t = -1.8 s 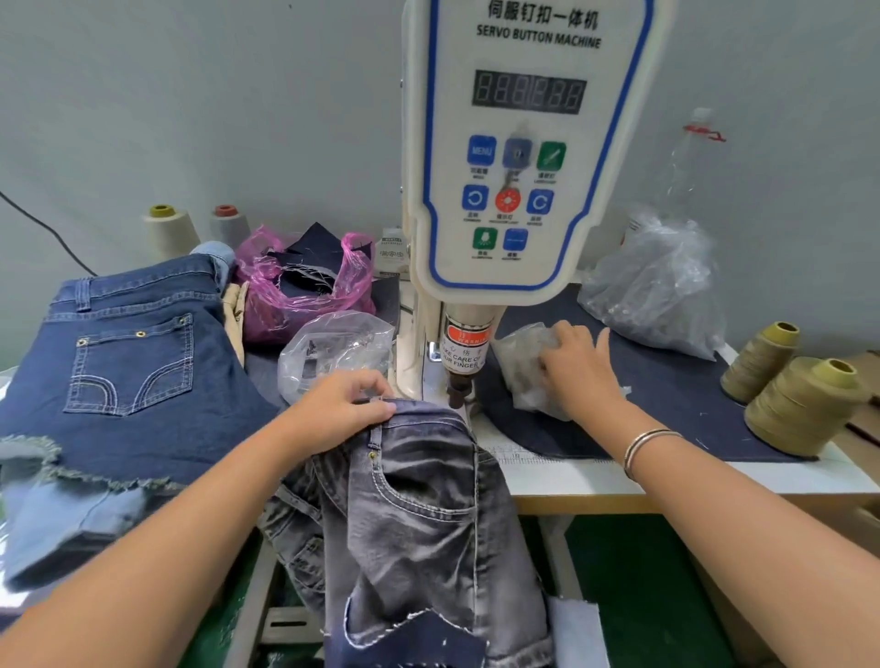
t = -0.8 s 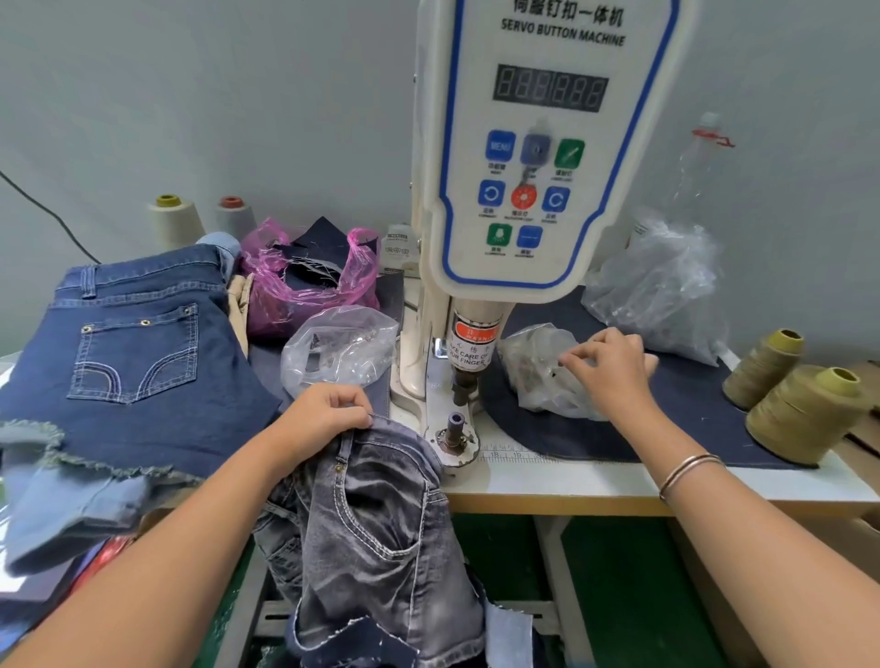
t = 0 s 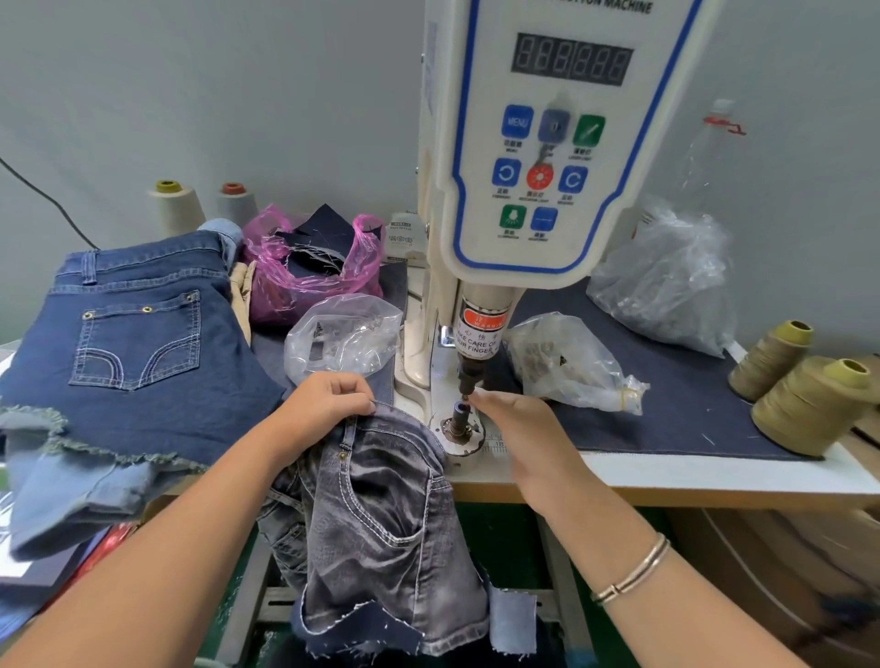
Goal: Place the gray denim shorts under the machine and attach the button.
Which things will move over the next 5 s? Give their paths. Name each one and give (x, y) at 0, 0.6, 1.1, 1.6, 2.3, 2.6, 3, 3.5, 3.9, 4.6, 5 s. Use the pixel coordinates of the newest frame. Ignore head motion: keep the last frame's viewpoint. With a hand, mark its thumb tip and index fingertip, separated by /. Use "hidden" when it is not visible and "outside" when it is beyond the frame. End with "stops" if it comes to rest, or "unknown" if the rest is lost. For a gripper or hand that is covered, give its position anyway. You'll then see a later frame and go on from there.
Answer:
gray denim shorts: (385, 530) (383, 529) (381, 534) (367, 522) (365, 532) (361, 536) (357, 540) (359, 549) (345, 551) (352, 544) (356, 546)
small metal button tack: hidden hidden hidden hidden hidden hidden hidden hidden (339, 364) (357, 387) (358, 385)
left hand: (373, 407)/(371, 418) (379, 407)/(371, 415) (377, 406)/(370, 415) (367, 399)/(367, 406) (362, 384)/(367, 388) (346, 383)/(358, 387) (348, 383)/(361, 390) (360, 385)/(368, 388) (361, 386)/(372, 391) (372, 396)/(356, 412) (376, 394)/(358, 409)
right hand: (459, 393)/(450, 401) (463, 392)/(455, 398) (467, 404)/(447, 396) (396, 421)/(442, 371) (332, 339)/(327, 334) (320, 334)/(316, 328) (319, 336)/(311, 329) (323, 326)/(320, 316) (332, 361)/(334, 372) (366, 382)/(360, 386) (366, 384)/(361, 385)

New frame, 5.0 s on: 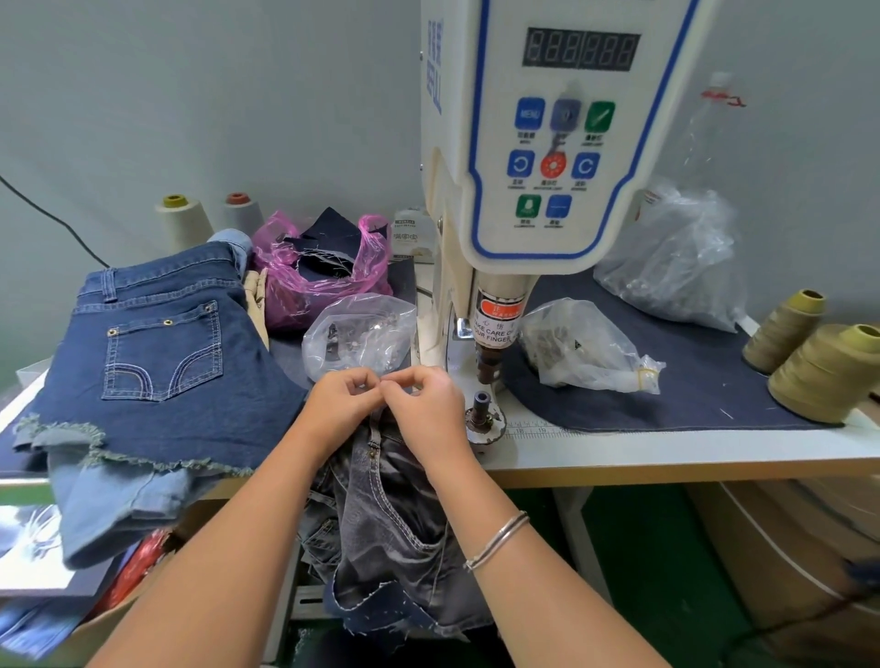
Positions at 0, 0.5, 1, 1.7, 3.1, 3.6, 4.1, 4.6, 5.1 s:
gray denim shorts: (388, 537) (408, 527) (408, 526) (406, 526) (467, 486) (460, 487) stops
small metal button tack: (381, 381) (494, 384) (479, 393) (484, 398) hidden hidden hidden hidden hidden
left hand: (395, 390)/(380, 405) (397, 383)/(382, 406) (398, 381)/(379, 404) (433, 370)/(416, 385) (407, 403)/(412, 392) (405, 394)/(404, 369) (404, 390)/(411, 374) (400, 391)/(399, 361) (398, 383)/(394, 363)
right hand: (386, 380)/(381, 381) (495, 388)/(492, 385) (484, 394)/(477, 390) (429, 572)/(423, 458) (494, 372)/(477, 360) (497, 384)/(489, 377) (491, 419)/(480, 378) (495, 394)/(485, 376) (499, 387)/(488, 368)

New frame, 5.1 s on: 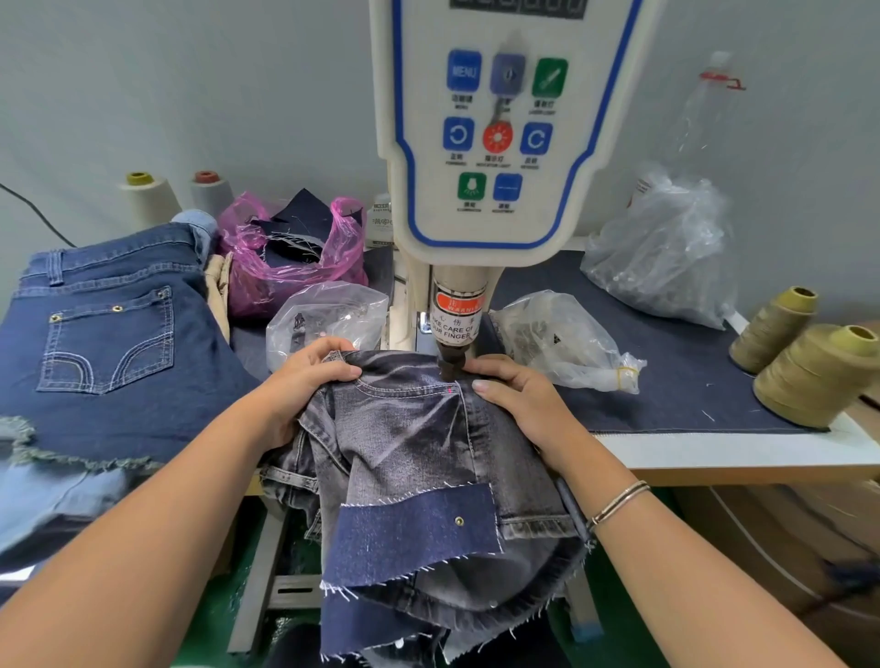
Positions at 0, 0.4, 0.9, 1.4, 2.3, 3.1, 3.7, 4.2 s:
gray denim shorts: (417, 486) (419, 486) (419, 487) (412, 497) (429, 514) (385, 527) stops
small brass button cap: hidden hidden (447, 395) (448, 453) hidden (409, 518) stops
left hand: (361, 379)/(358, 356) (358, 379)/(357, 357) (359, 380)/(356, 358) (376, 367)/(389, 390) (425, 405)/(423, 417) (378, 390)/(368, 410) stops
right hand: (468, 384)/(455, 365) (469, 383)/(455, 364) (470, 385)/(456, 366) (477, 417)/(461, 392) (544, 340)/(540, 336) (547, 350)/(546, 344) (553, 350)/(539, 343) (540, 341)/(532, 339)

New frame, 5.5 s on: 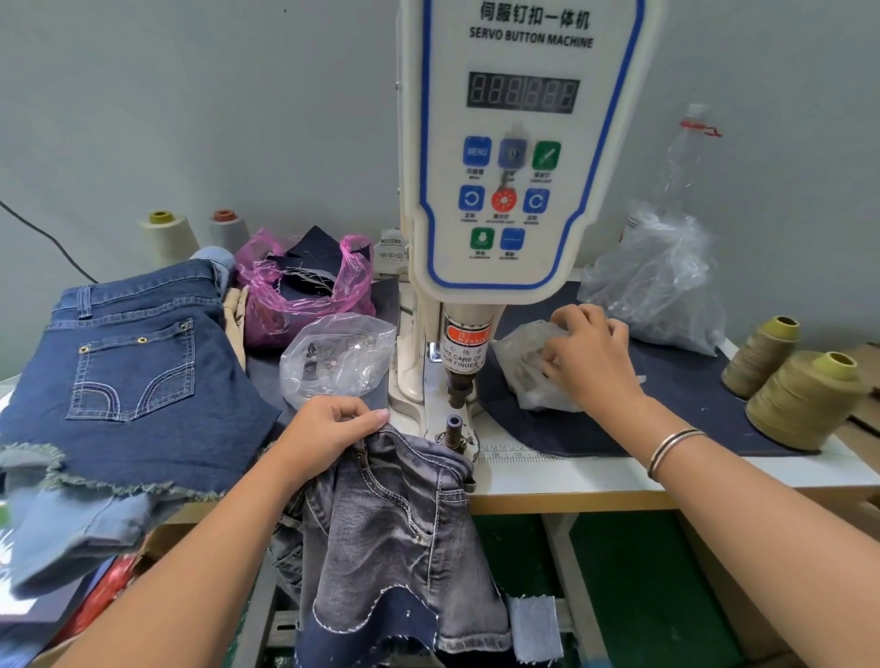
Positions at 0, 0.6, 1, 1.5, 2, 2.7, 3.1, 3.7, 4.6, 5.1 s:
gray denim shorts: (396, 548) (397, 546) (398, 548) (396, 547) (389, 546) (364, 530) (361, 531) (366, 548) (386, 547) (378, 555)
small metal button tack: hidden hidden hidden hidden hidden hidden hidden (319, 365) (452, 415) hidden
left hand: (392, 411)/(375, 438) (387, 412)/(377, 437) (386, 411)/(376, 437) (387, 410)/(377, 435) (387, 409)/(377, 434) (364, 429)/(362, 433) (363, 420)/(364, 427) (372, 418)/(374, 429) (387, 409)/(375, 431) (430, 376)/(429, 409)
right hand: (548, 357)/(552, 359) (472, 398)/(470, 410) (456, 404)/(447, 414) (468, 399)/(449, 407) (430, 443)/(403, 432) (324, 358)/(315, 354) (326, 360)/(318, 352) (321, 371)/(320, 375) (456, 419)/(449, 415) (384, 495)/(396, 437)

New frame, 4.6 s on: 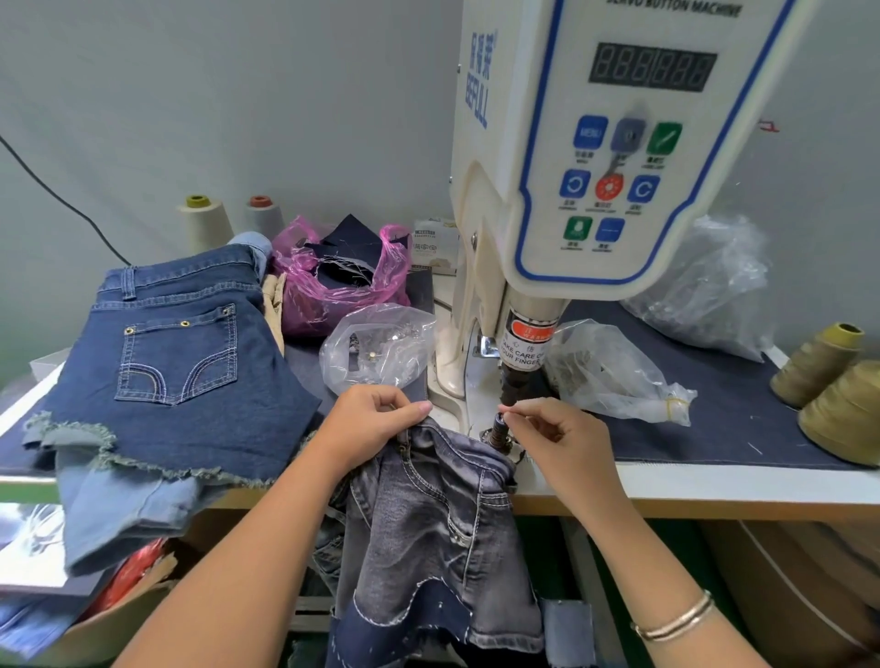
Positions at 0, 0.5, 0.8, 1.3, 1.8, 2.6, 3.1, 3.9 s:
gray denim shorts: (429, 544) (435, 555) (497, 539) (502, 528) (506, 519) (497, 518) (496, 516) (511, 528)
small brass button cap: hidden hidden hidden hidden hidden hidden (498, 416) (506, 436)
left hand: (433, 404)/(416, 425) (489, 372)/(484, 406) (492, 436)/(492, 419) (457, 416)/(455, 425) (499, 388)/(485, 405) (476, 382)/(472, 400) (470, 377)/(473, 399) (494, 385)/(503, 407)
right hand: (504, 417)/(501, 413) (444, 493)/(448, 433) (528, 455)/(505, 440) (596, 413)/(559, 413) (571, 396)/(560, 403) (554, 391)/(544, 397) (555, 392)/(546, 397) (588, 414)/(554, 425)

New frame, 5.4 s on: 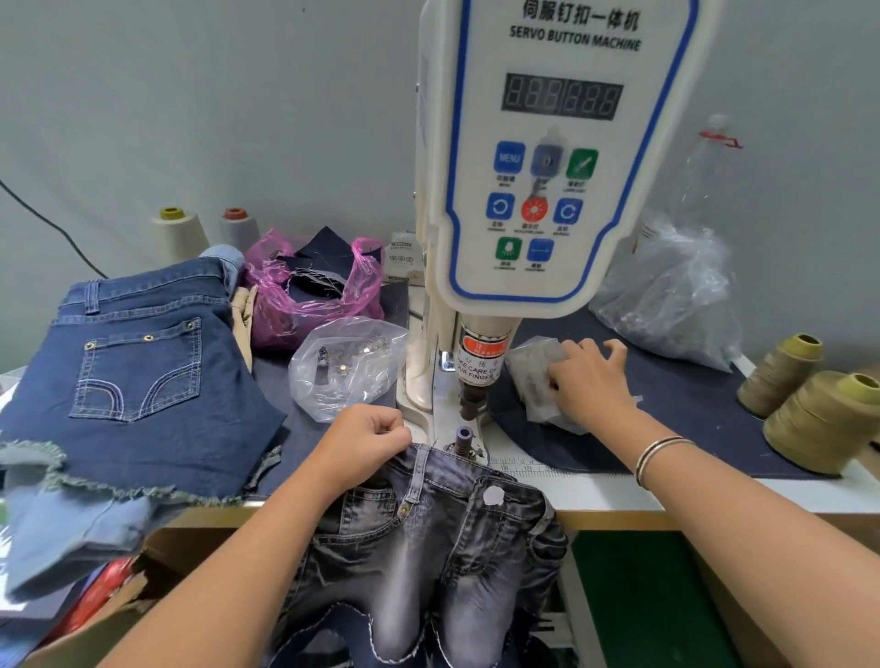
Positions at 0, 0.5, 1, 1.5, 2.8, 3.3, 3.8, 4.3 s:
gray denim shorts: (426, 558) (426, 557) (423, 556) (424, 555) (420, 561) (417, 563) (392, 567) (381, 567)
small brass button cap: hidden hidden hidden (510, 402) (470, 419) (469, 417) hidden hidden
left hand: (402, 432)/(382, 450) (401, 433)/(381, 452) (404, 434)/(383, 452) (402, 434)/(383, 451) (404, 434)/(382, 451) (401, 432)/(379, 451) (398, 422)/(409, 424) (380, 437)/(384, 407)
right hand: (555, 376)/(553, 384) (545, 380)/(544, 377) (552, 371)/(552, 378) (505, 401)/(501, 410) (477, 422)/(455, 427) (477, 420)/(454, 419) (336, 358)/(326, 366) (340, 358)/(329, 349)

